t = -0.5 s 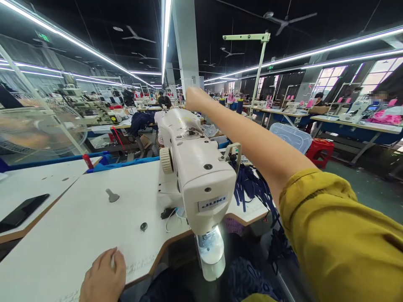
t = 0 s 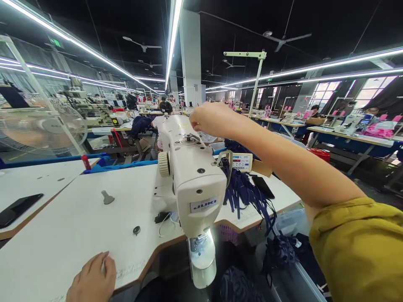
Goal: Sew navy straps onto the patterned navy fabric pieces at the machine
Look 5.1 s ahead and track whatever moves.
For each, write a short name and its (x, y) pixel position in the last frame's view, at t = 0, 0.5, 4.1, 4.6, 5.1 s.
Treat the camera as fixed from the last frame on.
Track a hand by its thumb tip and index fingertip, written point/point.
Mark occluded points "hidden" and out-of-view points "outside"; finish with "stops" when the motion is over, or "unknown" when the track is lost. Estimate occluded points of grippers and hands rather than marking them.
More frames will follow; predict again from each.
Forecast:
bobbin of navy thread: hidden hidden hidden (237, 240) (246, 237)

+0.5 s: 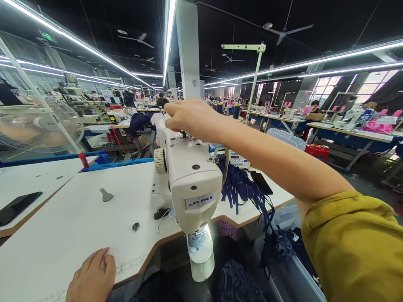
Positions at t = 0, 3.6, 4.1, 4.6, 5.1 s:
metal bobbin case: (136, 226) (136, 226) (136, 226) (136, 230) (210, 283)
bobbin of navy thread: hidden hidden (235, 235) (244, 233) (224, 251)

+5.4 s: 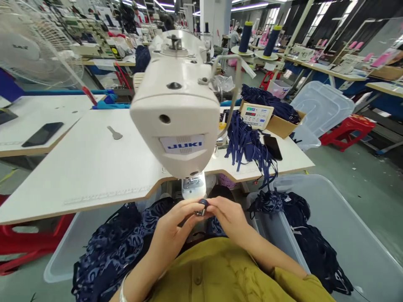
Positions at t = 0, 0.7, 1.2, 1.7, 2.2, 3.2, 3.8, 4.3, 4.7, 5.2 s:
metal bobbin case: (200, 211) (198, 209) (200, 212) (201, 210) (205, 208) (219, 219) (220, 209) (224, 211) (219, 212) (224, 211)
orange thread snips: hidden hidden hidden hidden hidden (259, 179) (231, 194) (226, 196) (242, 188) (237, 202)
left hand: (197, 217)/(203, 209) (196, 218)/(200, 204) (199, 218)/(202, 207) (201, 215)/(204, 205) (203, 213)/(205, 205) (221, 213)/(224, 212) (221, 203)/(223, 195) (224, 204)/(225, 196) (218, 205)/(224, 201) (223, 206)/(227, 201)
right hand: (211, 207)/(201, 205) (216, 208)/(208, 206) (220, 205)/(216, 215) (216, 249)/(213, 264) (225, 232)/(227, 244) (261, 172)/(257, 171) (231, 201)/(233, 197) (226, 199)/(229, 198) (236, 191)/(238, 190) (227, 205)/(234, 207)

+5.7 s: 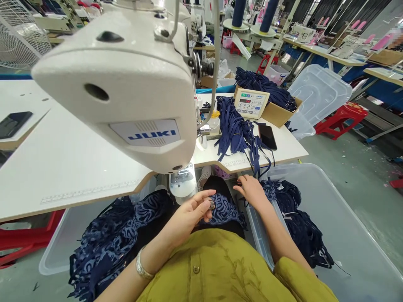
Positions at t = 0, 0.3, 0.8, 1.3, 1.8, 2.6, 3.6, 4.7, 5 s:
metal bobbin case: (212, 205) (212, 202) (206, 210) (202, 207) (202, 209) (204, 209) hidden hidden hidden
patterned navy fabric piece: (224, 210) (224, 210) (224, 210) (224, 210) (224, 210) (224, 210) (215, 215) (223, 206) (222, 208)
left hand: (210, 201)/(214, 193) (212, 203)/(214, 194) (212, 211)/(207, 208) (200, 203)/(205, 205) (200, 203)/(206, 207) (201, 205)/(205, 203) (178, 192)/(177, 190) unknown
right hand: (232, 184)/(237, 184) (218, 199)/(216, 198) (208, 203)/(210, 208) (206, 206)/(209, 213) (206, 206)/(211, 215) (207, 204)/(208, 208) (210, 204)/(214, 206) (235, 196)/(228, 197) (235, 198)/(226, 191)

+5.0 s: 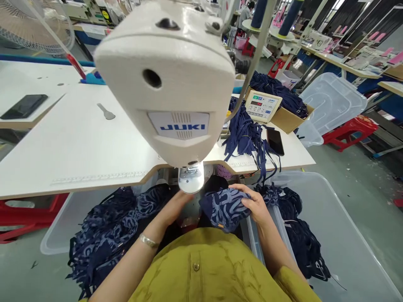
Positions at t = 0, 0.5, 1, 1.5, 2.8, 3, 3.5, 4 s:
patterned navy fabric piece: (227, 207) (231, 209) (221, 213) (201, 201) (196, 180) (196, 180) (196, 180) (199, 182)
left hand: (193, 191)/(201, 186) (191, 212)/(187, 208) (190, 221)/(186, 211) (199, 210)/(197, 185) (195, 193)/(197, 180) stops
right hand: (241, 199)/(232, 191) (248, 195)/(243, 192) (237, 199)/(233, 192) (202, 203)/(207, 207) (202, 163)/(207, 167) (203, 164)/(207, 167) (202, 164)/(204, 167) (202, 162)/(203, 164)

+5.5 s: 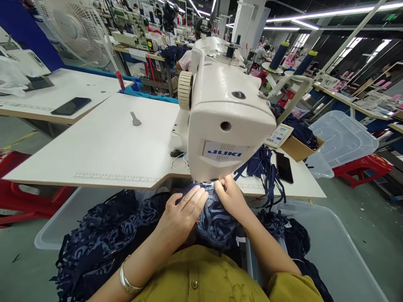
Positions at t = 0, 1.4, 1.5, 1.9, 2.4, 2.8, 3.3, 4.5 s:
patterned navy fabric piece: (214, 218) (213, 207) (216, 208) (217, 208) (212, 211) (214, 209) stops
navy strap: hidden hidden hidden hidden (254, 174) (239, 182) (244, 175) (224, 186)
left hand: (197, 210)/(209, 197) (190, 207)/(207, 193) (192, 207)/(209, 193) (194, 207)/(208, 196) (212, 234)/(214, 196) (215, 206)/(212, 191) (207, 210)/(215, 201) (203, 219)/(213, 208)
right hand: (217, 182)/(218, 183) (221, 182)/(220, 182) (229, 182)/(228, 183) (253, 174)/(253, 180) (253, 181)/(253, 184) (235, 195)/(231, 196) (254, 181)/(251, 180) (214, 186)/(217, 189)

